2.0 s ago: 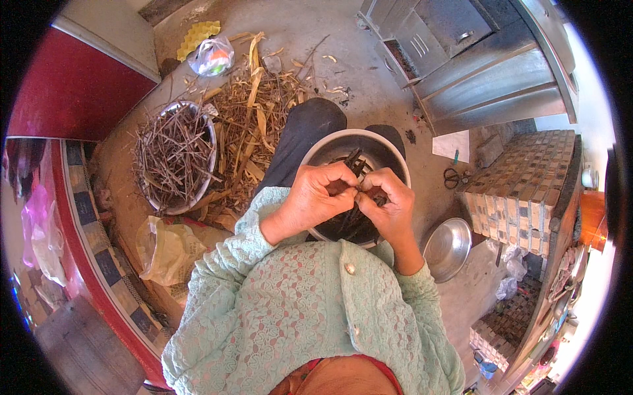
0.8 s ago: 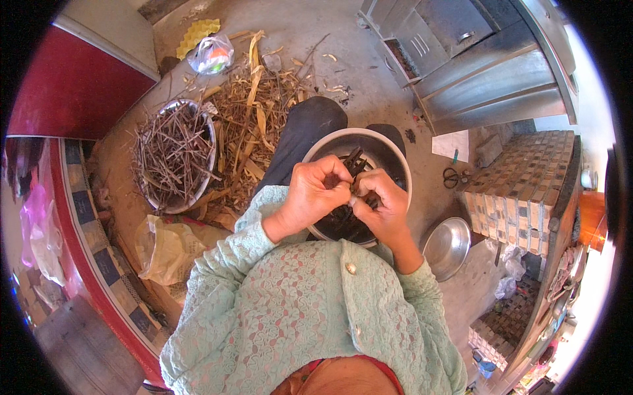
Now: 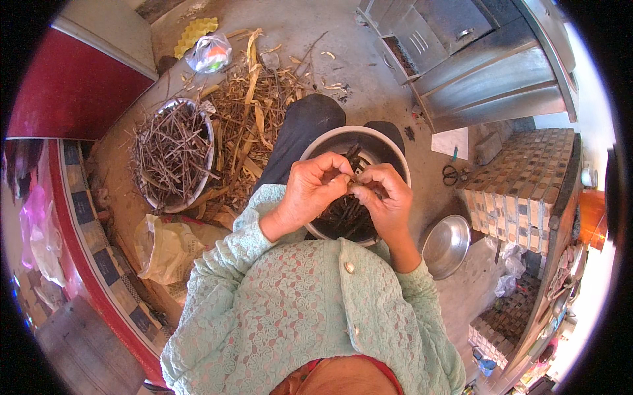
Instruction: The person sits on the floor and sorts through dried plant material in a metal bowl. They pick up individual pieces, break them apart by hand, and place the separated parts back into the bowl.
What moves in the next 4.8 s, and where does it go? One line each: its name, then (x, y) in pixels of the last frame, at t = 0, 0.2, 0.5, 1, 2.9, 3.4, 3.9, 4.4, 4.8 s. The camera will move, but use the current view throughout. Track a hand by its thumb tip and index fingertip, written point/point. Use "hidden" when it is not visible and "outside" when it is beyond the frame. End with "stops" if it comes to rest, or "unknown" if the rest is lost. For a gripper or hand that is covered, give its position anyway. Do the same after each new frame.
dark dried bean pod: (354, 182) (357, 183) (362, 186) (375, 186) (370, 180) (373, 179) (373, 179) (359, 182) (357, 185)
left hand: (344, 178)/(350, 175) (344, 179)/(351, 177) (342, 178)/(349, 178) (335, 172)/(341, 167) (356, 188)/(354, 181) (357, 192)/(352, 188) (351, 182)/(346, 178) (352, 180)/(353, 175) (353, 188)/(353, 183)
right hand: (354, 186)/(363, 179) (360, 189)/(367, 180) (368, 188)/(373, 179) (387, 182)/(391, 175) (378, 183)/(380, 171) (363, 187)/(374, 168) (369, 185)/(377, 167) (363, 188)/(368, 178) (352, 192)/(365, 187)

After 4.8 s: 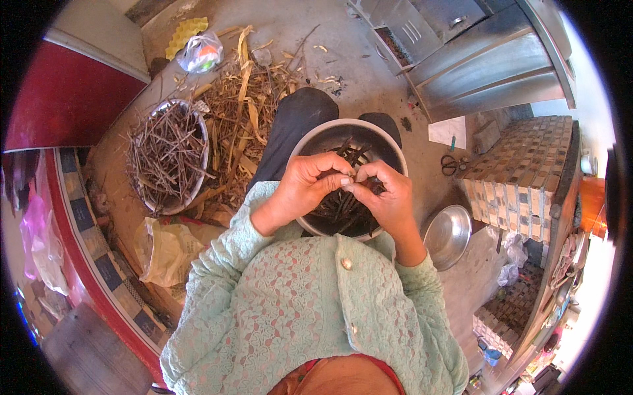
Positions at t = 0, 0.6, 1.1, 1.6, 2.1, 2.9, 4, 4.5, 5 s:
left hand: (348, 181)/(349, 176) (348, 183)/(349, 176) (347, 179)/(348, 172) (345, 176)/(345, 172) (347, 175)/(348, 170) (346, 176)/(347, 172) (346, 178)/(346, 174) (340, 169)/(345, 168) (342, 179)/(351, 165)
right hand: (348, 185)/(361, 179) (352, 184)/(360, 179) (354, 180)/(361, 177) (351, 181)/(355, 177) (352, 177)/(359, 174) (348, 183)/(356, 178) (351, 183)/(358, 182) (368, 180)/(369, 179) (374, 173)/(368, 171)

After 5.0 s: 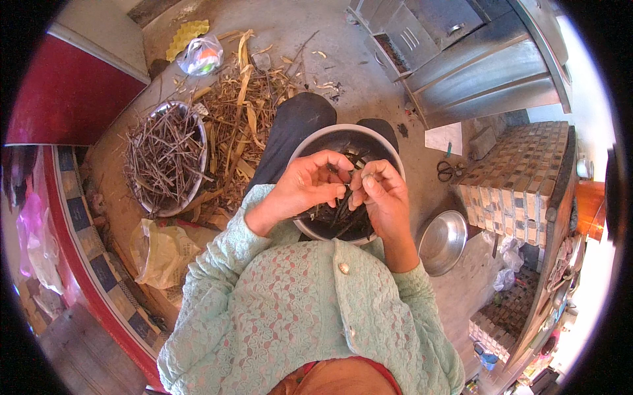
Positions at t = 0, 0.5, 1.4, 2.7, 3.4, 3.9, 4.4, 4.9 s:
left hand: (340, 183)/(349, 169) (335, 174)/(348, 162) (343, 193)/(358, 162) (345, 182)/(353, 169) (345, 180)/(347, 183) (343, 178)/(344, 179) (344, 182)/(345, 181) (348, 191)/(350, 187)
right hand: (371, 177)/(365, 175) (379, 176)/(378, 165) (350, 185)/(353, 182) (356, 179)/(353, 174) (364, 175)/(368, 164) (370, 180)/(373, 169) (358, 185)/(369, 161) (361, 190)/(374, 167)

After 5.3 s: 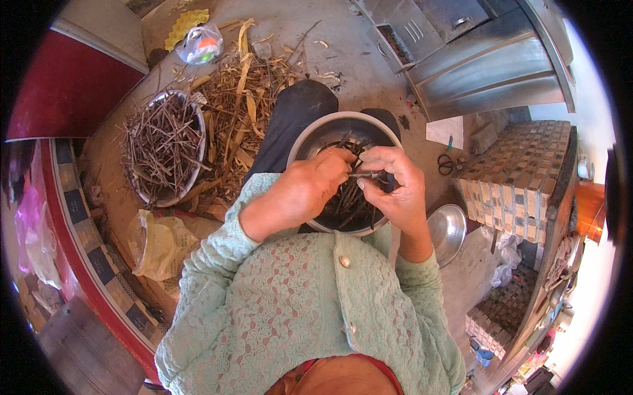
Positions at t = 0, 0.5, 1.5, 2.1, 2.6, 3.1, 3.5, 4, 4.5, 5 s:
dark dried bean pod: (364, 175) (251, 125) hidden hidden hidden hidden hidden hidden hidden hidden
dark dried bean pod: hidden hidden (348, 159) (345, 160) (344, 160) (343, 159) (345, 169) (344, 171) (343, 176) (349, 170)
left hand: (340, 176)/(346, 168) (243, 139)/(245, 136) (337, 172)/(337, 157) (347, 172)/(336, 169) (344, 172)/(338, 174) (341, 169)/(342, 166) (343, 179)/(343, 172) (341, 179)/(344, 170) (338, 180)/(342, 172) (343, 177)/(342, 170)
right hand: (363, 179)/(368, 154) (364, 174)/(358, 164) (353, 180)/(357, 174) (344, 184)/(351, 179) (344, 180)/(354, 175) (343, 177)/(353, 171) (345, 182)/(356, 180) stops

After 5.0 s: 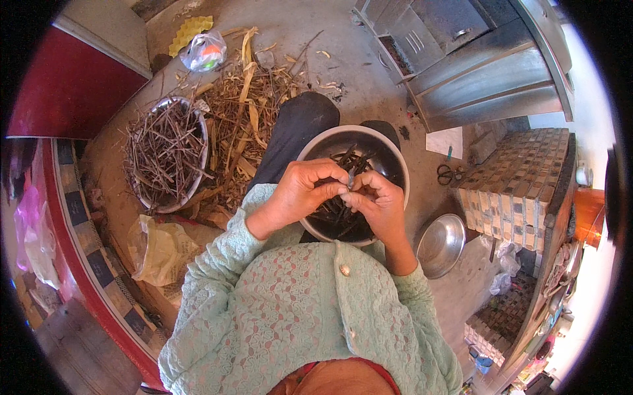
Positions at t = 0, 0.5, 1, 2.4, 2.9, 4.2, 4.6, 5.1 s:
dark dried bean pod: (350, 182) (349, 181) (358, 172) (351, 182) (357, 170) (363, 172) (363, 172) (372, 172)
left hand: (344, 189)/(344, 181) (343, 186)/(340, 182) (343, 187)/(348, 182) (338, 202)/(336, 198) (341, 193)/(345, 186) (348, 187)/(348, 178) (348, 186)/(348, 180) (340, 182)/(345, 176)
right hand: (344, 193)/(355, 191) (341, 194)/(352, 192) (351, 188)/(359, 188) (345, 199)/(353, 197) (360, 197)/(368, 196) (358, 172)/(366, 180) (363, 173)/(362, 183) (371, 174)/(365, 178)

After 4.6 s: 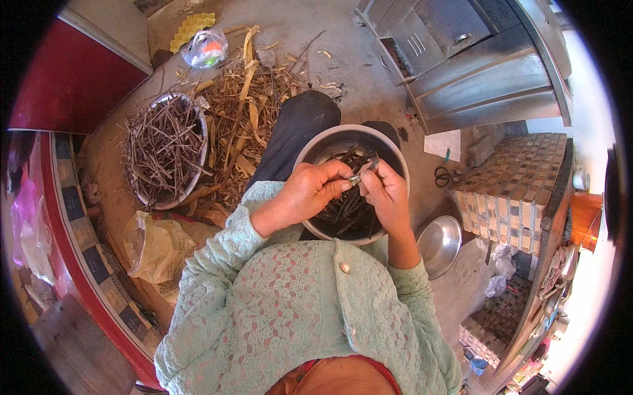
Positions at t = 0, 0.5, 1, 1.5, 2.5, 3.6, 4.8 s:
left hand: (349, 185)/(349, 179) (341, 181)/(346, 175) (347, 192)/(348, 182) (347, 185)/(346, 181) (341, 174)/(355, 178) (326, 164)/(351, 169) (342, 183)/(349, 178)
right hand: (365, 173)/(363, 182) (372, 174)/(366, 177) (362, 180)/(362, 182) (362, 179)/(355, 178) (376, 174)/(365, 173) (381, 170)/(370, 176) (370, 178)/(364, 183)

